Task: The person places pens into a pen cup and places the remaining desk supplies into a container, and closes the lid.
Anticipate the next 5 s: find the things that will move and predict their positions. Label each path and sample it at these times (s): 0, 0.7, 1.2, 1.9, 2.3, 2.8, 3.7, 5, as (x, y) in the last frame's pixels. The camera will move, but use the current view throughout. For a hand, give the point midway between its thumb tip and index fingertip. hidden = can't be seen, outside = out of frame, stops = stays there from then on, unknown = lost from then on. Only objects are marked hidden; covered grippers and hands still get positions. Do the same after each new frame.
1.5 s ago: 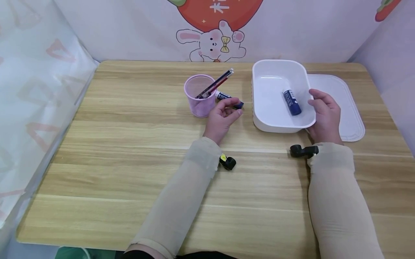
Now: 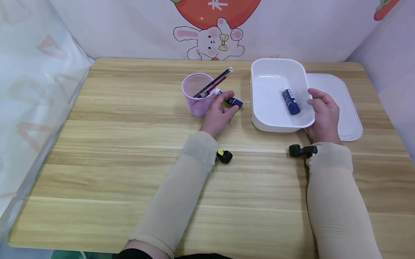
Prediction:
blue and white glue stick: (230, 99) (234, 111) (233, 108) (236, 112) (236, 112) (238, 115) (249, 124) (249, 125)
left hand: (237, 98) (236, 98) (236, 98) (237, 100) (236, 98) (235, 99) (241, 106) (244, 108)

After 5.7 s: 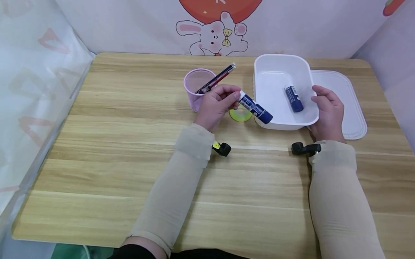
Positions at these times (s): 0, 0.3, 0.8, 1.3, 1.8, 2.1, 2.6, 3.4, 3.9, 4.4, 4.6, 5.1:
blue and white glue stick: (255, 108) (259, 105) (262, 106) (268, 107) (271, 109) (276, 106) stops
left hand: (242, 92) (242, 92) (248, 96) (256, 100) (255, 101) (251, 98) (244, 93) (239, 99) (237, 96) stops

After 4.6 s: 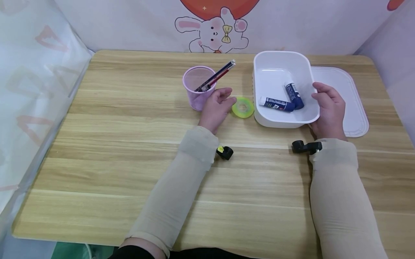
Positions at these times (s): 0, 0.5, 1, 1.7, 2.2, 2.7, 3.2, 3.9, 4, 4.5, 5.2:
yellow-green tape roll: (243, 107) (243, 107) (244, 106) (247, 108) (250, 109) (250, 113) (249, 113) (251, 115) stops
left hand: (234, 93) (234, 93) (238, 95) (244, 100) (249, 102) (249, 100) (249, 100) (252, 104) stops

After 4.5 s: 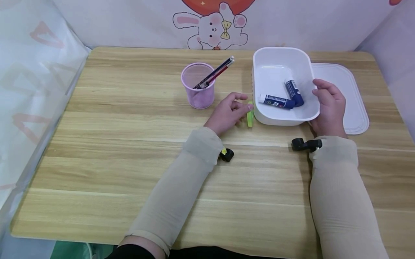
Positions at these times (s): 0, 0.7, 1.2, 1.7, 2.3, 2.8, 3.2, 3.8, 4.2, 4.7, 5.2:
yellow-green tape roll: (250, 114) (250, 115) (249, 115) (248, 115) (249, 111) (250, 104) (252, 98) (256, 93) (260, 88) (266, 96) (265, 98)
left hand: (252, 100) (252, 101) (252, 100) (250, 99) (250, 99) (250, 96) (251, 95) (253, 95) (255, 92) (261, 97) (260, 97)

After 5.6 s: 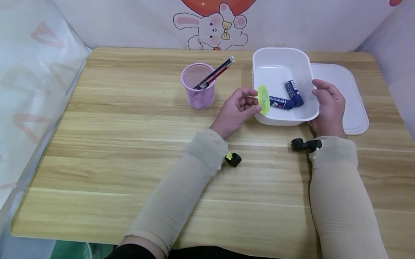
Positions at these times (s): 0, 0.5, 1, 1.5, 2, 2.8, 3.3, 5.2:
yellow-green tape roll: (263, 100) (262, 103) (269, 111) stops
left hand: (261, 99) (258, 99) (256, 102) (253, 98) (252, 95) (260, 94) (262, 98) (262, 99)
right hand: (314, 82) (314, 82) (315, 83) (315, 83) (318, 83) (344, 81) (366, 84) unknown

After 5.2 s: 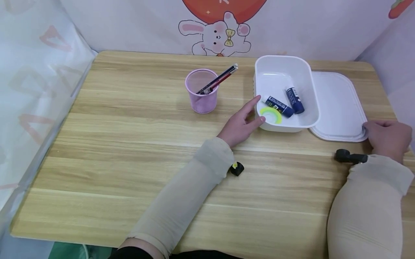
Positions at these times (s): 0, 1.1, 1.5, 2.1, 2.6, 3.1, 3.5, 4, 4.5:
white plastic container lid: hidden hidden hidden (352, 79) (336, 76) (327, 74) (313, 73) (305, 75) (302, 82)

